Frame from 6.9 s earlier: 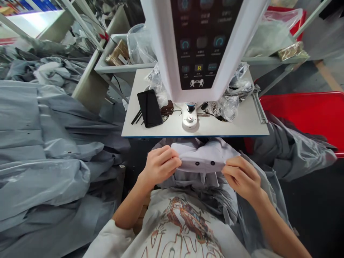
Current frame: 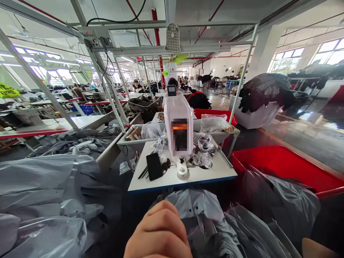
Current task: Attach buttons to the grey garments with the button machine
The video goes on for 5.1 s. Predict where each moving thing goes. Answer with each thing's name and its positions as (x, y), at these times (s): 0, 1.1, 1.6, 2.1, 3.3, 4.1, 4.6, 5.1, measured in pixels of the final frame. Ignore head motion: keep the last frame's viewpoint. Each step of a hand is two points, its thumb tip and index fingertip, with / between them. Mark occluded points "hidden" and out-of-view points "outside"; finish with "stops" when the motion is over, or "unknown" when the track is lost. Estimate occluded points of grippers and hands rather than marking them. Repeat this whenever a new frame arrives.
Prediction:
grey garment: (193, 215) (193, 215) (193, 215) (184, 219) (192, 221) (194, 228) (200, 251) (202, 230)

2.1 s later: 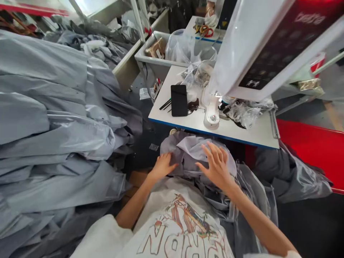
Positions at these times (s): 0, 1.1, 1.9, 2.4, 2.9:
grey garment: (196, 159) (202, 162) (208, 173) (202, 182) (214, 177)
left hand: (178, 164)/(174, 155) (155, 149)/(156, 146) (164, 142)/(164, 136) (186, 200)/(186, 194) (171, 187)/(171, 186)

